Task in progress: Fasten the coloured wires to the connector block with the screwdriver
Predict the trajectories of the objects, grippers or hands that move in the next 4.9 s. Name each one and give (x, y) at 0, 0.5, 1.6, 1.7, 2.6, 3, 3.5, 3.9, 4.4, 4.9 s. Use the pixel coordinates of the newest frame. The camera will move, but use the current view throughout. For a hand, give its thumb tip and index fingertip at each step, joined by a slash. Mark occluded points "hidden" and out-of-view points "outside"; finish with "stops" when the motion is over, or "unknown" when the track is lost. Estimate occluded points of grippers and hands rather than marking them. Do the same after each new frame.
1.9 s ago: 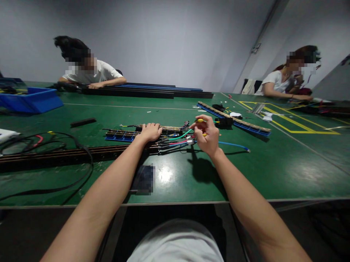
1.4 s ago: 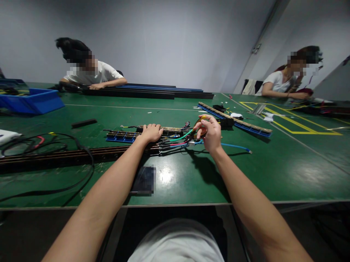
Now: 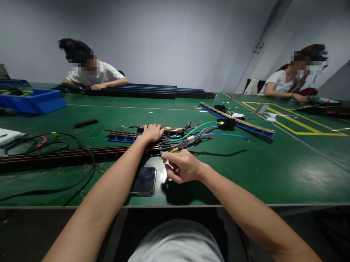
yellow-handled pliers: (173, 154) (194, 139) (184, 135) (188, 132) (176, 144) (190, 131) (202, 125) (188, 135) (201, 126) (208, 125)
right hand: (169, 167)/(162, 166) (188, 141)/(190, 127) (180, 137)/(181, 128) (185, 131)/(189, 123) (176, 145)/(168, 140) (187, 131)/(188, 122) (202, 124)/(203, 117) (189, 137)/(184, 132) (199, 125)/(202, 117) (211, 121)/(211, 115)

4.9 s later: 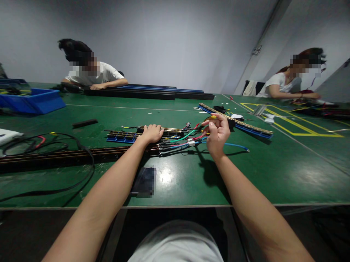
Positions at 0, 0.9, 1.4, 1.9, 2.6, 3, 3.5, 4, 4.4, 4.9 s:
yellow-handled pliers: (208, 125) (193, 135) (188, 136) (201, 127) (188, 137) (197, 130) (200, 127) (178, 151) (181, 144) (203, 130)
right hand: (211, 121)/(211, 116) (186, 130)/(188, 132) (182, 137)/(183, 137) (200, 121)/(202, 119) (182, 136)/(183, 137) (199, 125)/(198, 122) (204, 116)/(203, 119) (171, 152)/(171, 153) (175, 146)/(174, 140) (210, 118)/(205, 118)

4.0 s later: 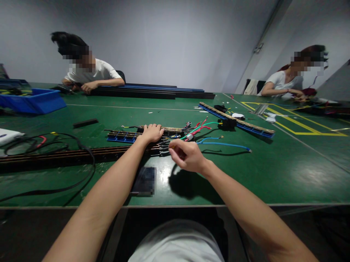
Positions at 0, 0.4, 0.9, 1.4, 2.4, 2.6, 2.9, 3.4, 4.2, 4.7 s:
yellow-handled pliers: (177, 151) (180, 144) (202, 129) (199, 132) (172, 156) (178, 149) (198, 132) (194, 129) (185, 131) (187, 133)
bundle of coloured wires: (190, 137) (191, 137) (191, 142) (190, 142) (188, 138) (189, 138) (189, 142) stops
left hand: (164, 129)/(161, 129) (164, 129)/(161, 129) (163, 129)/(161, 129) (163, 129)/(160, 129) (163, 129)/(160, 129) (163, 129)/(160, 129) (163, 129)/(161, 130) (185, 146)/(188, 130) (176, 133)/(182, 126) (161, 125)/(160, 122)
right hand: (170, 152)/(170, 152) (174, 145)/(173, 140) (210, 117)/(205, 117) (201, 125)/(199, 122) (165, 166)/(161, 168) (172, 155)/(168, 151) (198, 128)/(200, 122) (193, 125)/(198, 121) (179, 129)/(179, 123) (182, 134)/(183, 125)

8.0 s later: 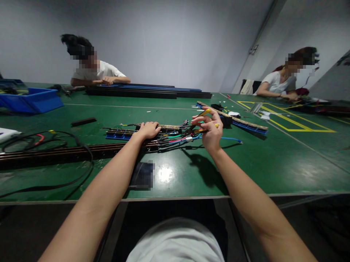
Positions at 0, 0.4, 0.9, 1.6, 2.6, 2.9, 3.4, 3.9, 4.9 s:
yellow-handled pliers: (206, 121) (204, 121) (179, 145) (201, 126) (186, 137) (200, 125) (189, 131) (178, 137) (172, 136)
right hand: (202, 125)/(202, 108) (201, 129)/(200, 106) (179, 151)/(166, 140) (197, 131)/(201, 113) (184, 141)/(178, 126) (196, 130)/(199, 114) (190, 136)/(181, 125) (182, 140)/(169, 136) (171, 138)/(170, 125)

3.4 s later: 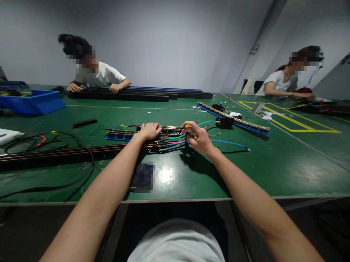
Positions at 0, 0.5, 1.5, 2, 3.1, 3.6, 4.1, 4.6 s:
yellow-handled pliers: (189, 132) (179, 139) (173, 138) (172, 138) (169, 142) (202, 121) (187, 131) (207, 120)
right hand: (191, 138)/(182, 126) (183, 141)/(170, 137) (171, 139)/(170, 127) (172, 143)/(163, 131) (174, 145)/(160, 143) (199, 123)/(200, 111) (190, 134)/(180, 125) (204, 124)/(206, 109)

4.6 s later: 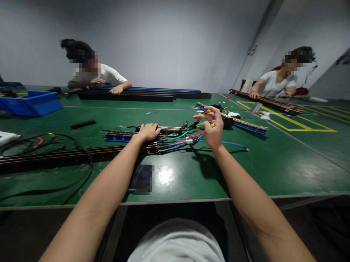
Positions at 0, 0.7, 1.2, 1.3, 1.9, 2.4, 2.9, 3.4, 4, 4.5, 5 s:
yellow-handled pliers: (206, 121) (185, 133) (187, 131) (195, 126) (202, 122) (179, 144) (200, 128) (180, 144) (189, 135) (187, 138) (185, 142)
right hand: (203, 124)/(204, 110) (190, 136)/(178, 127) (190, 134)/(181, 123) (193, 131)/(190, 116) (199, 124)/(199, 112) (179, 148)/(169, 143) (195, 131)/(197, 114) (179, 149)/(170, 137) (189, 142)/(181, 128) (186, 143)/(180, 129) (181, 146)/(183, 127)

